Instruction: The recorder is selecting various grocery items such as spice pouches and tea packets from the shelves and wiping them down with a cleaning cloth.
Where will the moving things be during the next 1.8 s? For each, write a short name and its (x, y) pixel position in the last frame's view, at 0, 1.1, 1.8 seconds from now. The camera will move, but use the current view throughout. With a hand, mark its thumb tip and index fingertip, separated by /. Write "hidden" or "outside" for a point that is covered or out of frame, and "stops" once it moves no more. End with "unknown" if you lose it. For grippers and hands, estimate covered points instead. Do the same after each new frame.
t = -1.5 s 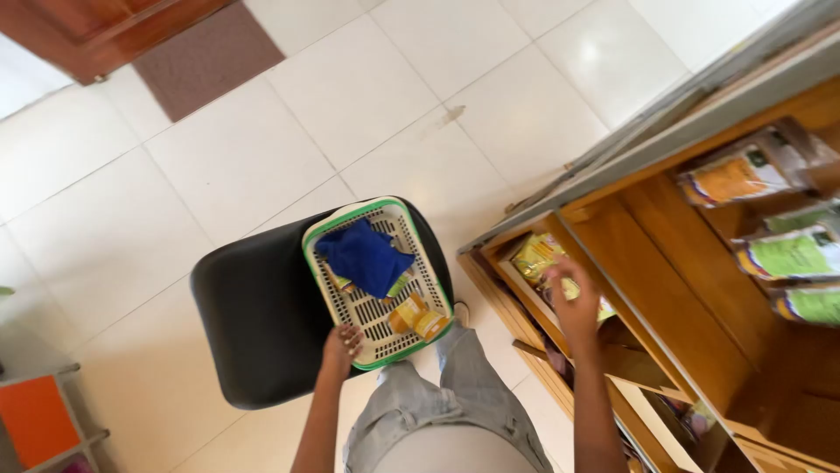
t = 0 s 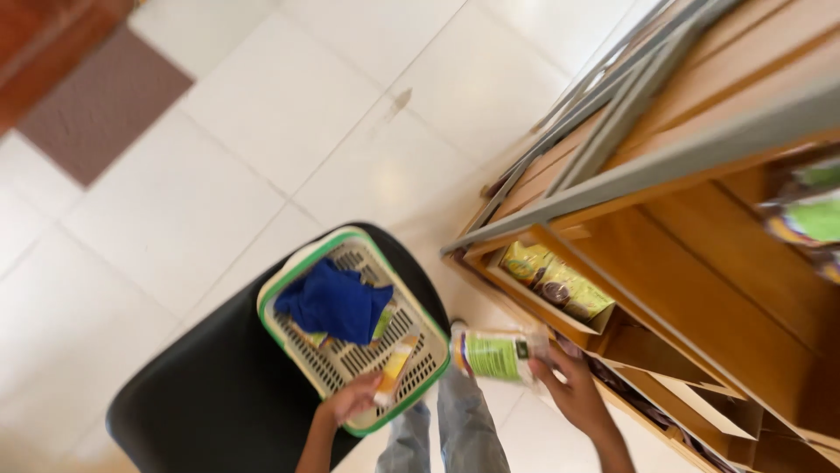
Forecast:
orange-label turmeric pouch: (394, 369) (618, 290) (646, 302)
green-label turmeric ginger pouch: (496, 356) outside outside
left hand: (376, 381)/(389, 374) (596, 278)/(661, 316) (646, 276)/(723, 344)
right hand: (536, 361)/(534, 352) outside (829, 266)/(787, 233)

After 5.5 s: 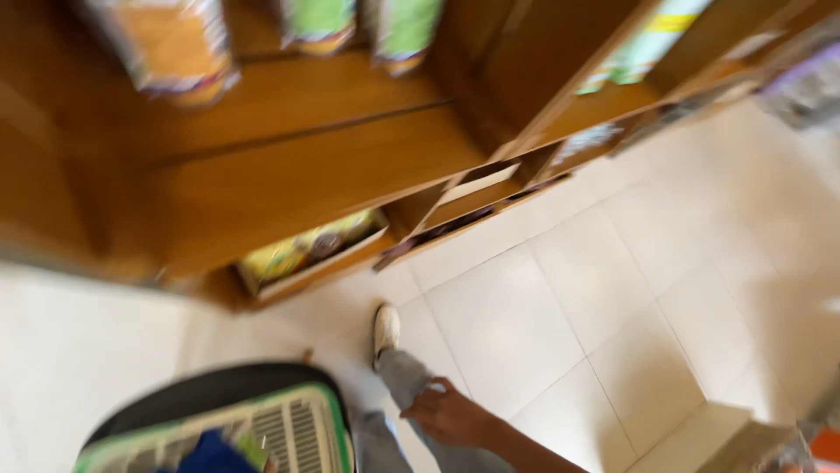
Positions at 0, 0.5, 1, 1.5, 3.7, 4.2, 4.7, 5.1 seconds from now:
blue cleaning cloth: (210, 456) (207, 452) (318, 424) (286, 422) stops
green-label turmeric ginger pouch: hidden (252, 411) (252, 411) (252, 411) hidden (428, 104) (400, 95) (398, 94)
green-label turmeric ginger pouch: hidden hidden (240, 406) (231, 420) hidden (287, 363) (295, 357) (301, 353)
left hand: (214, 461)/(215, 448) (248, 465)/(234, 454) (332, 449)/(338, 451) (270, 425)/(213, 442) unknown
right hand: (424, 430)/(404, 424) (419, 436)/(405, 429) (421, 440)/(410, 433) (422, 444)/(410, 437) (475, 319)/(472, 315) (445, 73)/(442, 69) (415, 57)/(415, 36) (408, 41)/(409, 15)

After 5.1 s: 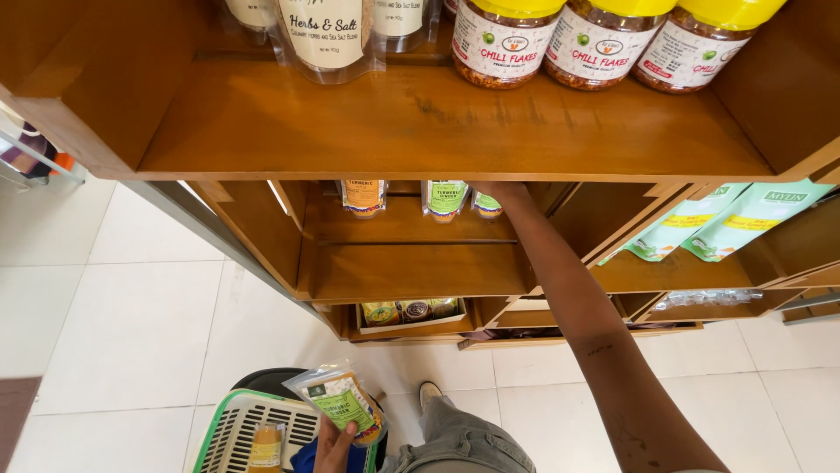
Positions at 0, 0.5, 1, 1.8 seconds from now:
green-label turmeric ginger pouch: (341, 403) (348, 400) (404, 273) (425, 210)
left hand: (353, 421)/(341, 390) (360, 419)/(346, 391) (417, 310)/(402, 282) (437, 229)/(420, 207)
right hand: (454, 159)/(459, 138) (439, 170)/(442, 145) (485, 305)/(479, 283) (481, 381)/(474, 367)

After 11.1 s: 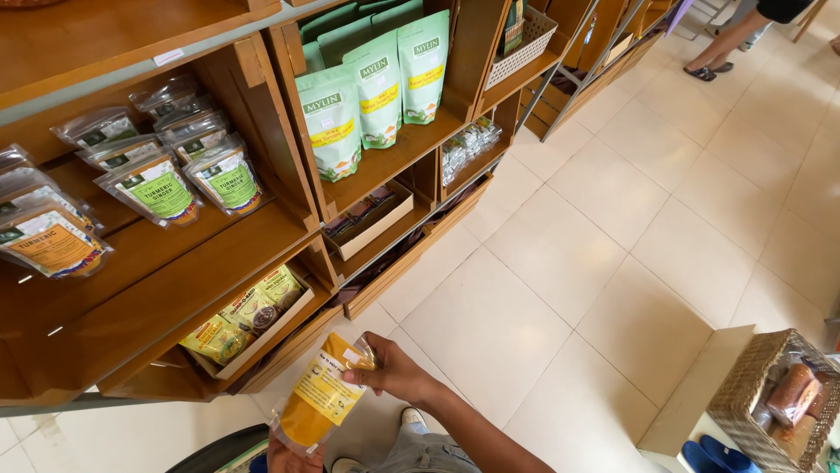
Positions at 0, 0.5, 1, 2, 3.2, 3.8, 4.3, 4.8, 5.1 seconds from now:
green-label turmeric ginger pouch: (323, 390) (313, 389) (298, 424) outside (109, 396) (126, 328) (65, 366) outside outside
right hand: (341, 376)/(349, 363) (340, 373)/(350, 361) (336, 384)/(341, 367) (348, 370)/(347, 360) (289, 377)/(271, 343) (254, 329)/(244, 290) (299, 349)/(286, 336) (306, 357)/(294, 353) outside

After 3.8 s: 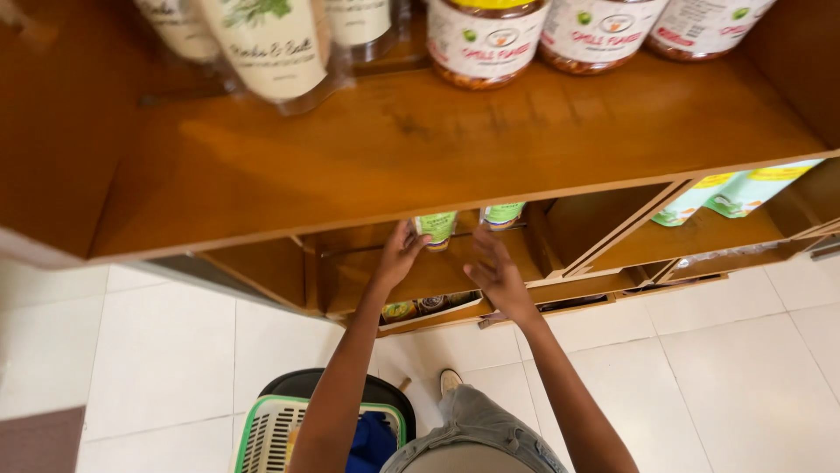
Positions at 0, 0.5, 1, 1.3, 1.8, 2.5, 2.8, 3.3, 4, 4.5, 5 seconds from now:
blue cleaning cloth: (373, 441) (373, 441) (373, 441) (373, 441) (373, 441) (373, 441) (331, 391) (364, 427) outside (370, 445) (298, 343)
green-label turmeric ginger pouch: (436, 227) (412, 240) (376, 260) stops
orange-label turmeric pouch: (282, 450) (282, 450) (282, 450) (282, 450) (282, 450) (320, 417) (401, 389) (507, 421) (513, 454) (379, 349) (303, 263)
left hand: (428, 238)/(425, 217) (425, 247)/(423, 238) (398, 305)/(393, 288) outside outside outside (383, 438)/(351, 405) (384, 410)/(385, 399) (454, 461)/(454, 420) (371, 359)/(366, 335) (291, 263)/(275, 246)
right hand: (468, 268)/(479, 232) (489, 309)/(485, 290) (488, 318)/(481, 308) (410, 391)/(406, 387) outside/(349, 464) (359, 440)/(356, 404) (427, 430)/(429, 396) outside/(516, 442) (520, 454)/(510, 404) (451, 379)/(454, 331) (489, 358)/(476, 330)

